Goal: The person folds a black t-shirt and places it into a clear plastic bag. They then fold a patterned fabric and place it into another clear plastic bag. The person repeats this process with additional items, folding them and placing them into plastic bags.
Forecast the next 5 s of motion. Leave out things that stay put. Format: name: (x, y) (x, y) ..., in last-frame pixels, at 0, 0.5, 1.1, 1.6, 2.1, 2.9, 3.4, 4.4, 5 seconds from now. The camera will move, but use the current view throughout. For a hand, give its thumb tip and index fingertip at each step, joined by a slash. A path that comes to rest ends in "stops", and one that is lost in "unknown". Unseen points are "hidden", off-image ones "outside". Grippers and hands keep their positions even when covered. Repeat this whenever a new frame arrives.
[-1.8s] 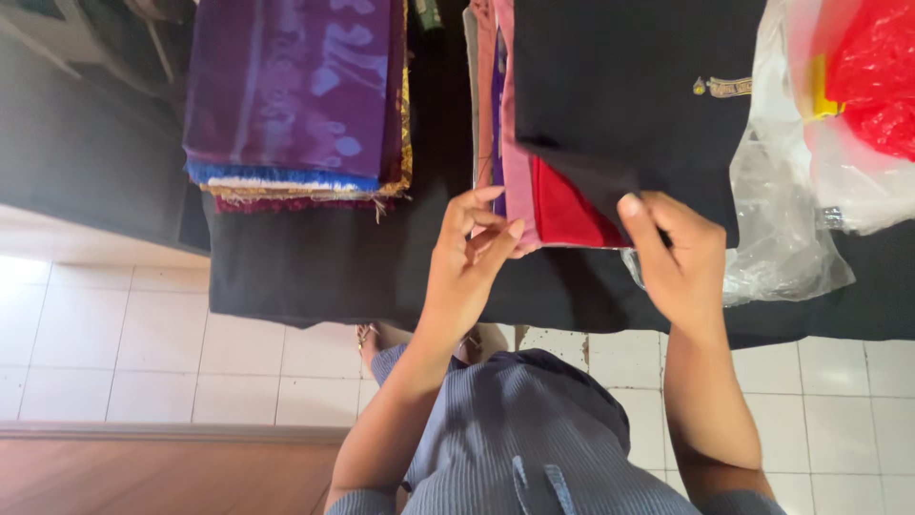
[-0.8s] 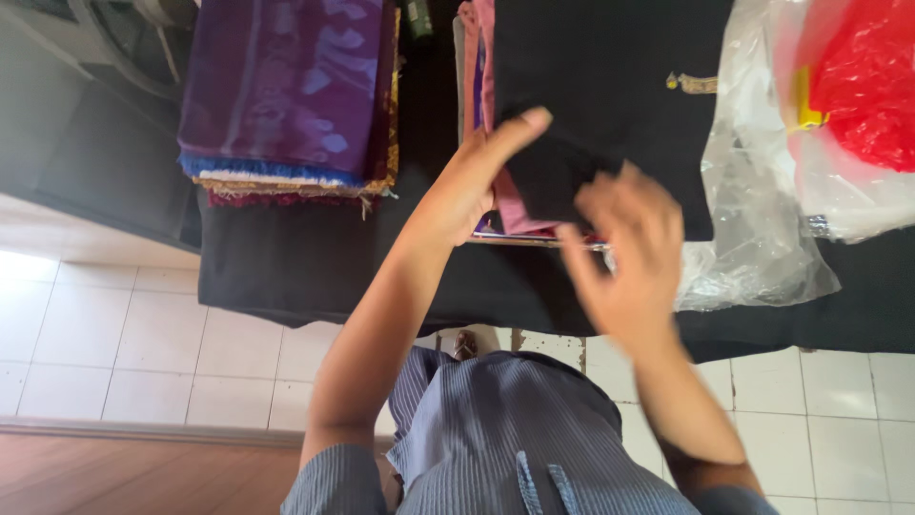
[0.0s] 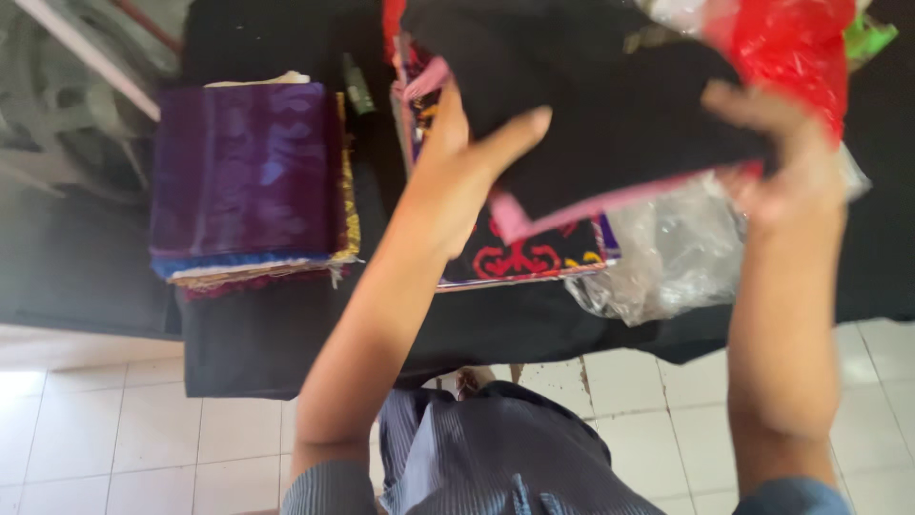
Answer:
folded black t-shirt bundled with red and pink shirts: (586, 93) (831, 69) (661, 179) (685, 137) stops
folded black fabric bundle with red and yellow pattern: (515, 250) (515, 250) (515, 250) (515, 250) (515, 250) (474, 99) (483, 99) (393, 91) (262, 97)
left hand: (548, 119)/(513, 33) (773, 27)/outside (620, 292)/(607, 231) (525, 290)/(543, 281) (435, 278)/(440, 253) (434, 264)/(446, 245) (403, 166)/(457, 171) (324, 135)/(324, 67) (244, 145)/(237, 142)
right hand: (711, 111)/(715, 90) outside (721, 238)/(731, 227) (534, 280)/(544, 225) (505, 251)/(517, 187) (528, 175)/(535, 144) (538, 167)/(552, 140) (539, 104)/(533, 60) (367, 135)/(377, 110)

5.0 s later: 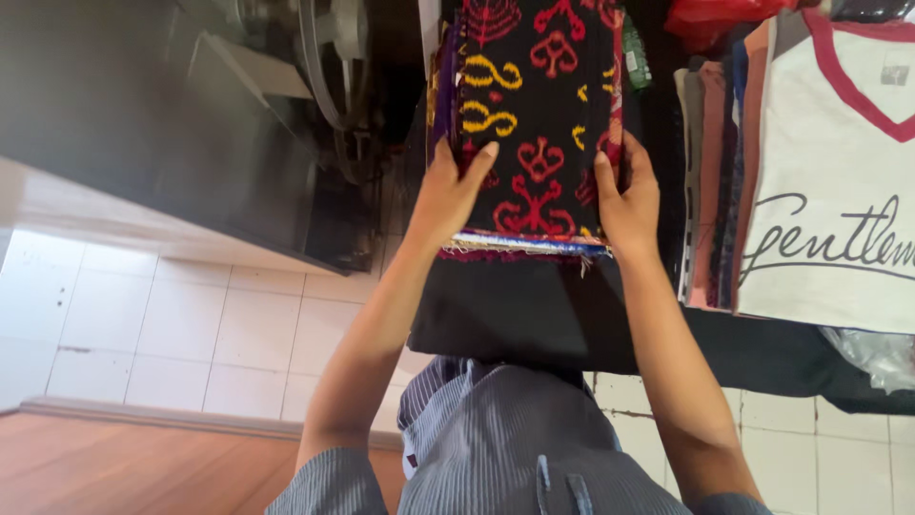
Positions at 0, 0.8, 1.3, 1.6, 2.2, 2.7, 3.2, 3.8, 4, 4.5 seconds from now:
folded black t-shirt bundled with red and pink shirts: outside outside outside outside outside outside outside outside (909, 264) outside
folded black fabric bundle with red and yellow pattern: (536, 107) (701, 89) stops
left hand: (489, 149)/(462, 137) (582, 36)/outside (570, 24)/outside (535, 13)/outside (696, 202)/(686, 143) (891, 319)/outside (854, 342)/(856, 312) outside/(883, 297) (892, 306)/(866, 272) outside
right hand: (600, 154)/(614, 128) (578, 56)/(582, 13) (581, 62)/(590, 21) (549, 49)/(563, 2) (667, 255)/(674, 203) (856, 322)/outside (888, 333)/outside outside (913, 398)/outside outside

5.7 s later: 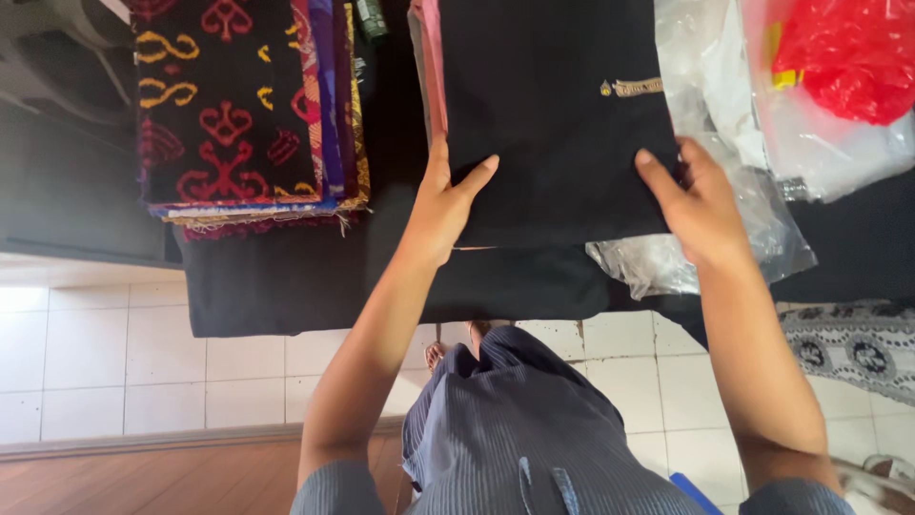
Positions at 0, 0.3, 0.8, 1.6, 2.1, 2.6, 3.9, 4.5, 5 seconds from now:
folded black t-shirt bundled with red and pink shirts: (555, 100) (554, 104) (538, 96) (452, 124) stops
white plastic bags: (808, 129) (808, 129) (808, 129) (808, 129) (808, 129) (808, 129) (808, 129) (808, 129) (764, 92)
left hand: (493, 164)/(450, 122) (503, 175)/(455, 130) (469, 39)/(416, 10) outside outside outside (620, 192)/(624, 138) (622, 183)/(625, 133) (617, 200)/(627, 158)
right hand: (645, 157)/(644, 142) (636, 157)/(637, 147) (600, 43)/outside outside outside outside (608, 197)/(636, 140) (657, 170)/(706, 122) (739, 119)/(750, 126)

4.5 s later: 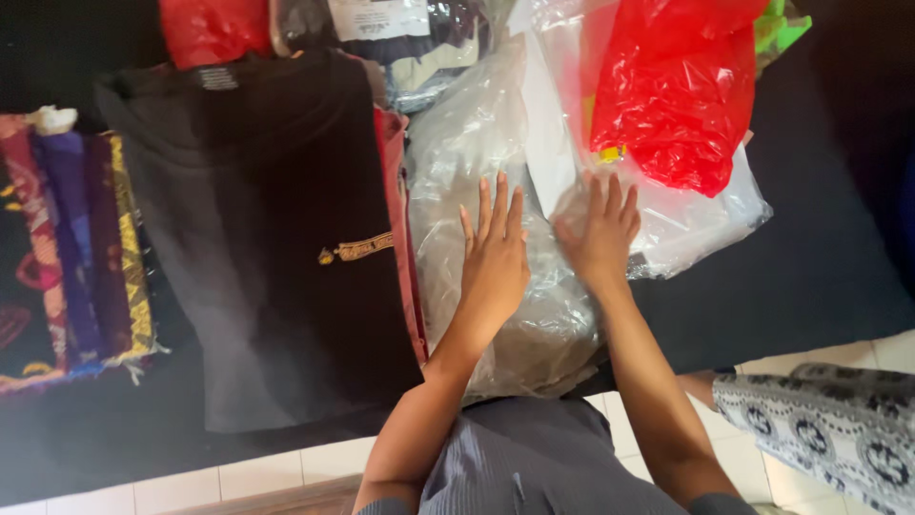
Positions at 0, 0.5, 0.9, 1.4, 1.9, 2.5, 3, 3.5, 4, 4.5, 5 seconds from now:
white plastic bags: (643, 200) (624, 153) (662, 101) (658, 90) (651, 105) (621, 188) stops
labelled pack of clear plastic bags: hidden hidden (571, 113) (568, 103) (548, 194) (516, 226) (497, 200) stops
single clear plastic bag: hidden hidden hidden hidden hidden hidden hidden hidden (537, 301) (507, 354) (341, 453)
left hand: (522, 239)/(516, 195) (523, 254)/(526, 215) (530, 257)/(516, 220) (595, 160)/(604, 128) (515, 228)/(541, 191) (491, 252)/(504, 221) (517, 313)/(507, 270) (515, 274)/(513, 251) (502, 300)/(498, 250) (510, 377)/(477, 299) (293, 458)/(299, 432)
right hand: (559, 223)/(592, 177) (622, 172)/(633, 177) (699, 103)/(701, 97) (692, 98)/(694, 93) (693, 107)/(702, 92) (548, 235)/(542, 212) (532, 306)/(530, 285) (509, 303)/(512, 282) (525, 312)/(523, 305) (546, 310)/(550, 299) (374, 425)/(359, 403)

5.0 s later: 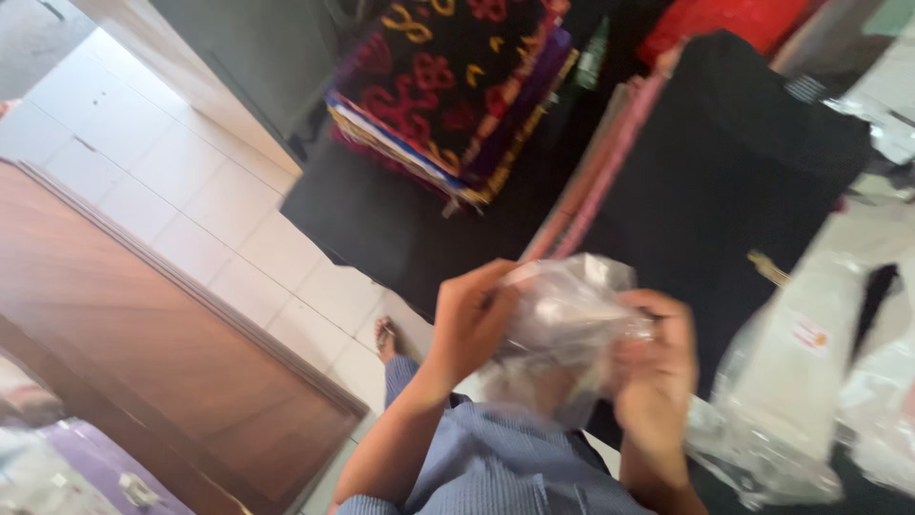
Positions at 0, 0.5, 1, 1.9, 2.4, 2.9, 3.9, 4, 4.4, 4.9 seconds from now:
single clear plastic bag: (560, 326) (426, 222) (385, 224) (388, 198) (361, 193) (410, 185) (398, 202) (423, 245) (429, 212) (454, 229)
left hand: (508, 298)/(525, 285) (353, 164)/(393, 153) (321, 90)/(339, 111) (369, 94)/(355, 101) (403, 222)/(451, 170) (420, 107)/(425, 104) (452, 205)/(445, 222) (454, 218)/(447, 235) (459, 215)/(454, 230) (436, 150)/(446, 162)
right hand: (628, 331)/(623, 306) (494, 247)/(493, 274) (472, 246)/(474, 265) (479, 265)/(486, 263) (414, 175)/(444, 159) (468, 239)/(476, 236) (420, 198)/(427, 210) (467, 203)/(455, 233) (411, 196)/(419, 222) (539, 262)/(537, 262)

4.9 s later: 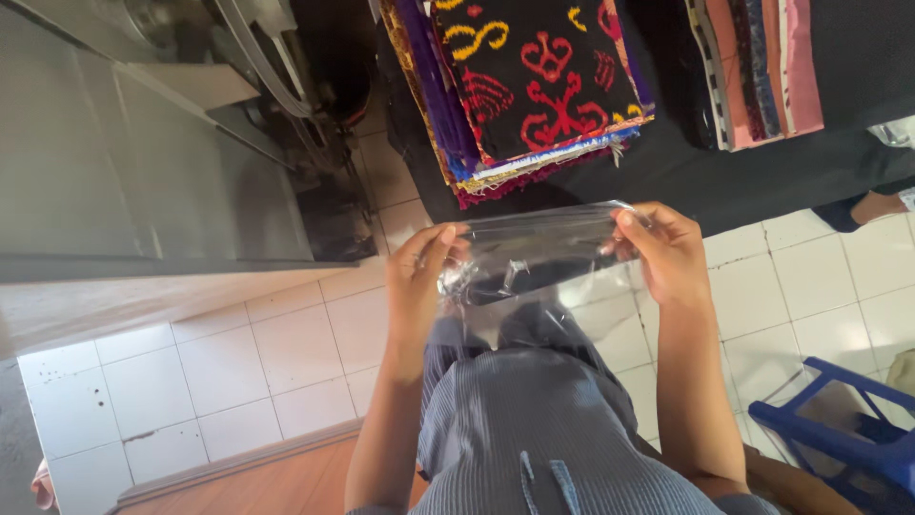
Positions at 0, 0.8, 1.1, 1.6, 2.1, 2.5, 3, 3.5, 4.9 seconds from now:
single clear plastic bag: (532, 272) (532, 260) (522, 260) (519, 259) (523, 263) (499, 273) (497, 286) (486, 277) (505, 243)
left hand: (450, 235)/(460, 231) (456, 246)/(454, 237) (432, 234)/(451, 234) (429, 245)/(427, 243) (453, 269)/(434, 258) (395, 245)/(382, 258) (488, 275)/(450, 282) (443, 277)/(452, 277) (410, 236)/(404, 230)
right hand: (621, 221)/(615, 221) (610, 200)/(600, 224) (592, 207)/(583, 204) (595, 206)/(587, 209) (609, 220)/(602, 221) (655, 259)/(657, 257) (523, 275)/(515, 249) (557, 276)/(561, 263) (586, 178)/(584, 172)

